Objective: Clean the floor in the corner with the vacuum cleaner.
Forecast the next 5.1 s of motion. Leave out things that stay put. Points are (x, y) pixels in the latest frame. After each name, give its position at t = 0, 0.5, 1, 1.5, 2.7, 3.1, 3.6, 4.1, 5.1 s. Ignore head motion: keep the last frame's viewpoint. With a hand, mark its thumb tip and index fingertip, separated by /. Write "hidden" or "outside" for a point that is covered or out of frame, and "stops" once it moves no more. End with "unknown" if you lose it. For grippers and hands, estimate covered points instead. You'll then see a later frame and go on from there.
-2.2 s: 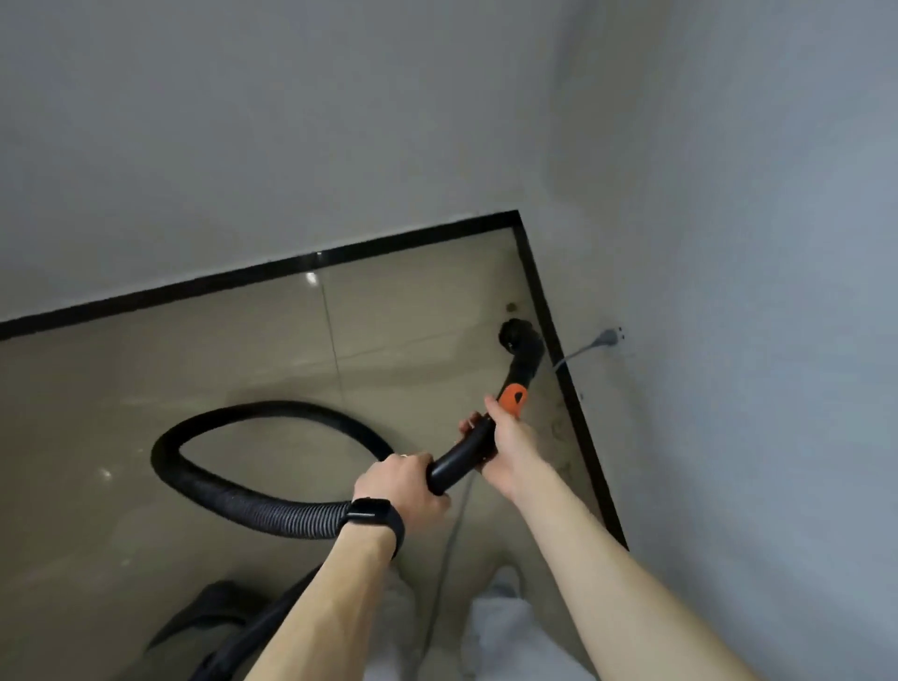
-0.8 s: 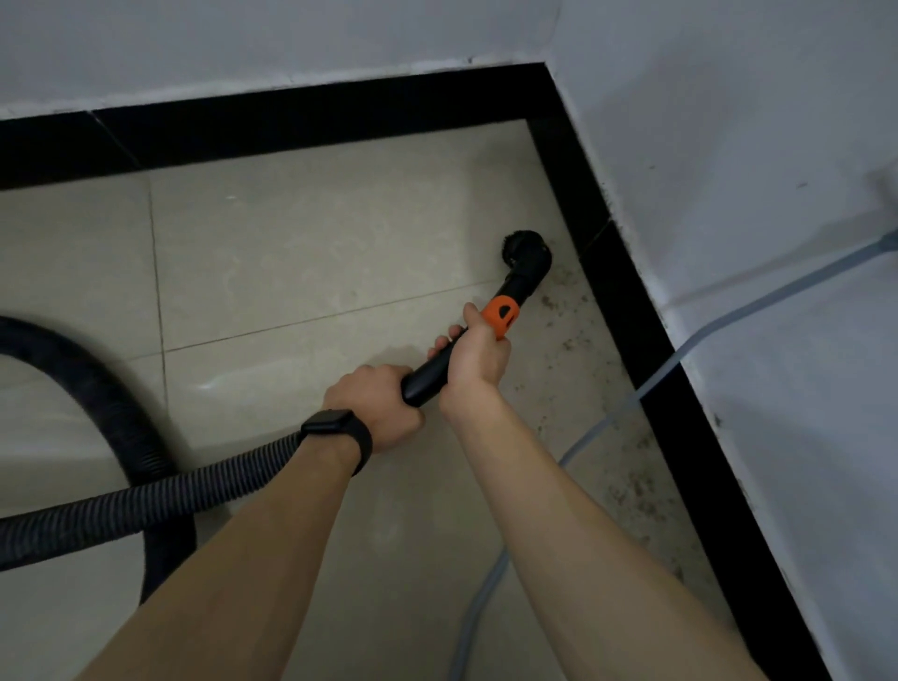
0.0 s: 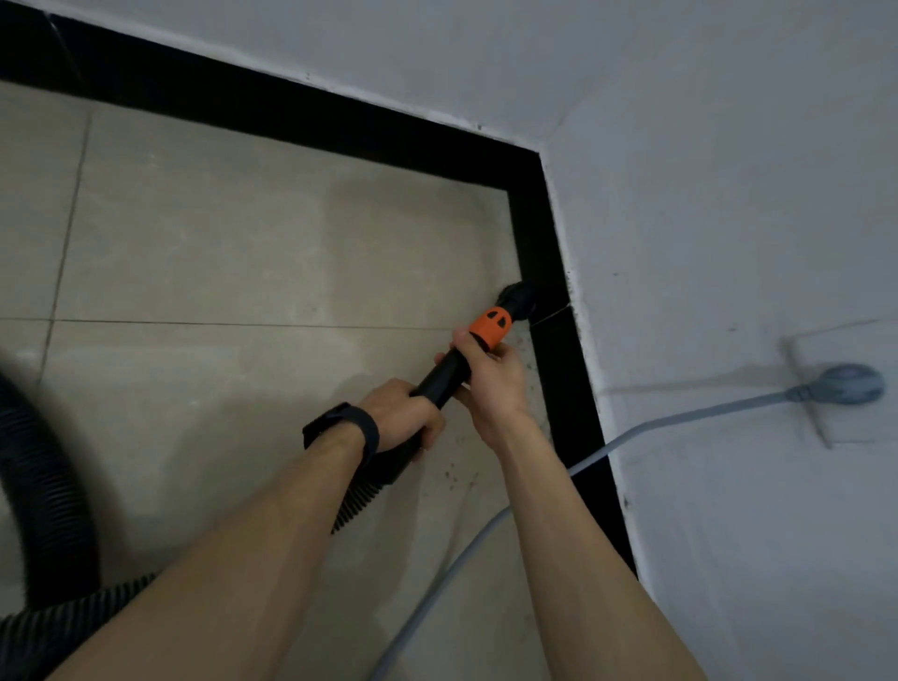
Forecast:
black vacuum hose with orange-collared handle and brush nozzle: (466, 354) (466, 354) (398, 364) (428, 357) (327, 412) (413, 434) (460, 425) (461, 385) (466, 398)
left hand: (433, 442)/(430, 439) (423, 442)/(422, 438) (335, 469)/(333, 463) (385, 448)/(375, 433) (215, 488)/(202, 460) (318, 482)/(319, 450) (372, 463)/(375, 439) (395, 462)/(396, 449) (404, 481)/(403, 464)
right hand: (456, 333)/(463, 339) (449, 331)/(460, 341) (380, 341)/(385, 347) (419, 342)/(431, 350) (313, 377)/(323, 375) (400, 405)/(409, 408) (447, 398)/(456, 401) (451, 355)/(460, 361) (463, 369)/(468, 371)

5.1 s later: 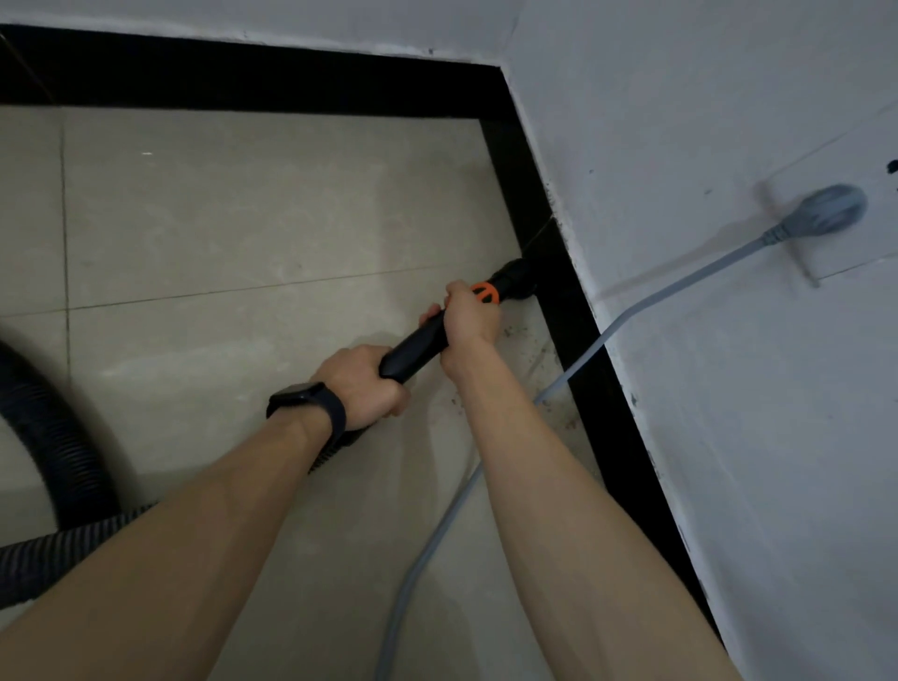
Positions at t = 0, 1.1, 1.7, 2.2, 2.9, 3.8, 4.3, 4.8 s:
black vacuum hose with orange-collared handle and brush nozzle: (452, 320) (366, 425) (455, 413) (467, 391) (417, 420) (470, 389) (406, 397) (332, 440)
left hand: (402, 404)/(398, 389) (268, 486)/(260, 463) (375, 456)/(370, 432) (398, 453)/(396, 438) (328, 472)/(325, 455) (404, 450)/(399, 427) (317, 469)/(316, 453) (220, 510)/(213, 493)
right hand: (447, 295)/(455, 298) (348, 396)/(360, 400) (448, 382)/(454, 388) (456, 367)/(467, 367) (402, 395)/(414, 400) (464, 361)/(469, 365) (393, 364)/(402, 371) (331, 400)/(353, 416)

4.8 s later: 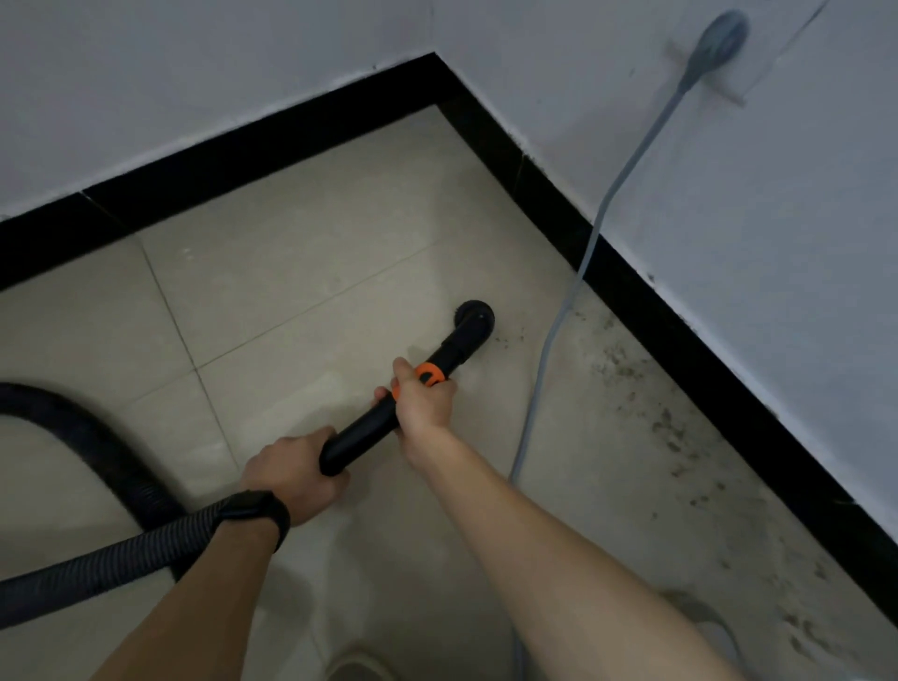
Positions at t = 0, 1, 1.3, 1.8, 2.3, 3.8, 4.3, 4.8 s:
black vacuum hose with orange-collared handle and brush nozzle: (407, 393) (435, 396) (368, 447) (450, 402) (487, 361) (489, 350) (644, 307) (699, 481)
gray power cord: (547, 347) (547, 347) (547, 347) (547, 347) (547, 347) (547, 347) (547, 347) (554, 375)
left hand: (346, 466)/(337, 454) (374, 492)/(369, 475) (260, 548)/(280, 521) (385, 491)/(383, 470) (427, 443)/(419, 430) (473, 455)/(458, 439) (521, 398)/(503, 379) (548, 414)/(532, 379)
right hand: (395, 362)/(417, 374) (422, 362)/(430, 367) (371, 410)/(379, 427) (444, 368)/(451, 372) (478, 334)/(481, 337) (464, 332)/(478, 338) (595, 319)/(604, 298) (653, 454)/(671, 449)

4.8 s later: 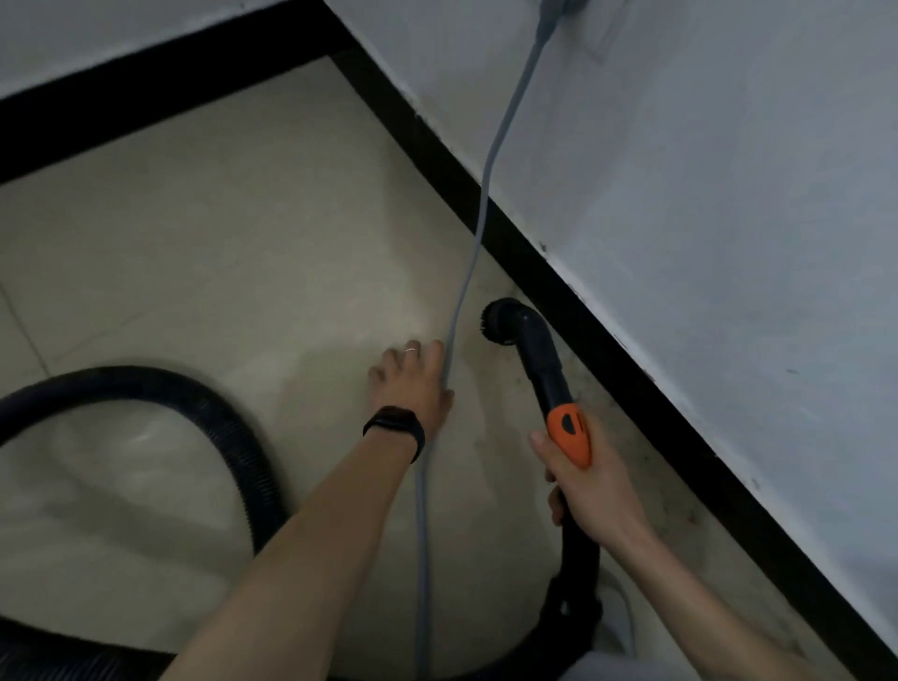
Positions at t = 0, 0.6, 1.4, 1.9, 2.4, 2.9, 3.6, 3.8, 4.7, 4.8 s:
black vacuum hose with orange-collared handle and brush nozzle: (572, 449) (513, 469) (508, 478) (531, 464) (522, 395) (478, 335) (388, 391) (416, 415) (411, 336) (406, 330)
gray power cord: (449, 351) (355, 325) (357, 336) stops
left hand: (448, 390)/(432, 356) (355, 361)/(353, 328) (485, 376)/(474, 389) (527, 401)/(507, 396) (528, 332)/(505, 338) (470, 438)/(458, 400) (352, 500)/(340, 495) (359, 523)/(348, 516) (390, 417)/(382, 410) (383, 410)/(374, 401)
right hand: (532, 426)/(549, 420) (478, 461)/(497, 459) (477, 521)/(493, 523) (505, 519)/(517, 524) (499, 439)/(509, 445) (454, 333)/(447, 361) (396, 346)/(399, 351) (406, 369)/(419, 374) (399, 298)/(433, 303) (394, 291)/(429, 296)

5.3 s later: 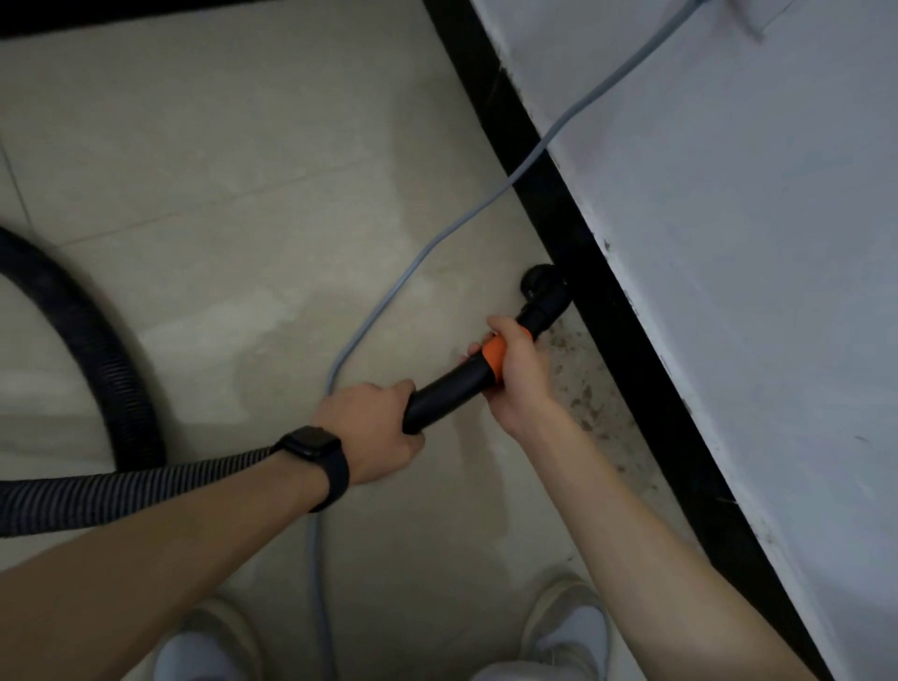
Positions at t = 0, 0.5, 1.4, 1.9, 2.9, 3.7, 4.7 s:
black vacuum hose with orange-collared handle and brush nozzle: (481, 368) (430, 468) (491, 374) (474, 332) (468, 353) (410, 483) (497, 405)
left hand: (422, 426)/(411, 406) (346, 521)/(339, 498) (422, 436)/(418, 424) (433, 413)/(421, 401) (411, 422)/(404, 408) (314, 522)/(312, 507) (431, 464)/(427, 452)
right hand: (478, 327)/(492, 331) (420, 432)/(424, 434) (483, 339)/(493, 344) (465, 303)/(473, 303) (471, 307)/(478, 316) (428, 442)/(432, 452) (514, 357)/(518, 367)

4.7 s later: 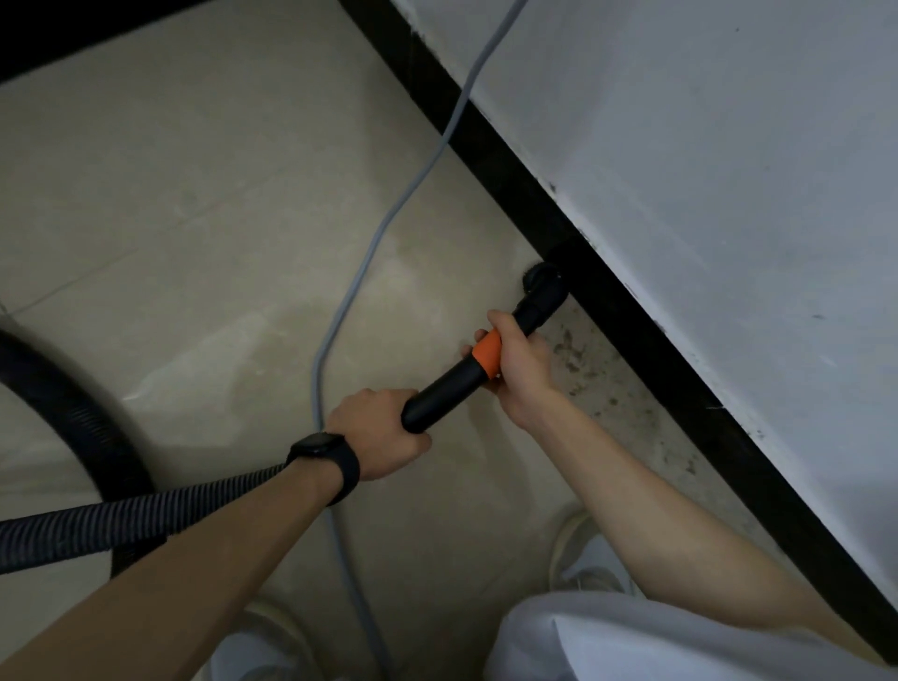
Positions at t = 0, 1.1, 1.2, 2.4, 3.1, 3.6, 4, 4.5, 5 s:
black vacuum hose with orange-collared handle and brush nozzle: (477, 365) (441, 487) (444, 484) (472, 356) (443, 278) hidden hidden hidden hidden
left hand: (426, 434)/(420, 423) (351, 540)/(356, 515) (353, 537)/(357, 515) (414, 426)/(410, 415) (389, 418)/(351, 385) unknown
right hand: (484, 316)/(491, 324) (468, 445)/(462, 460) (472, 442)/(465, 455) (489, 310)/(493, 321) (454, 209)/(456, 237) unknown

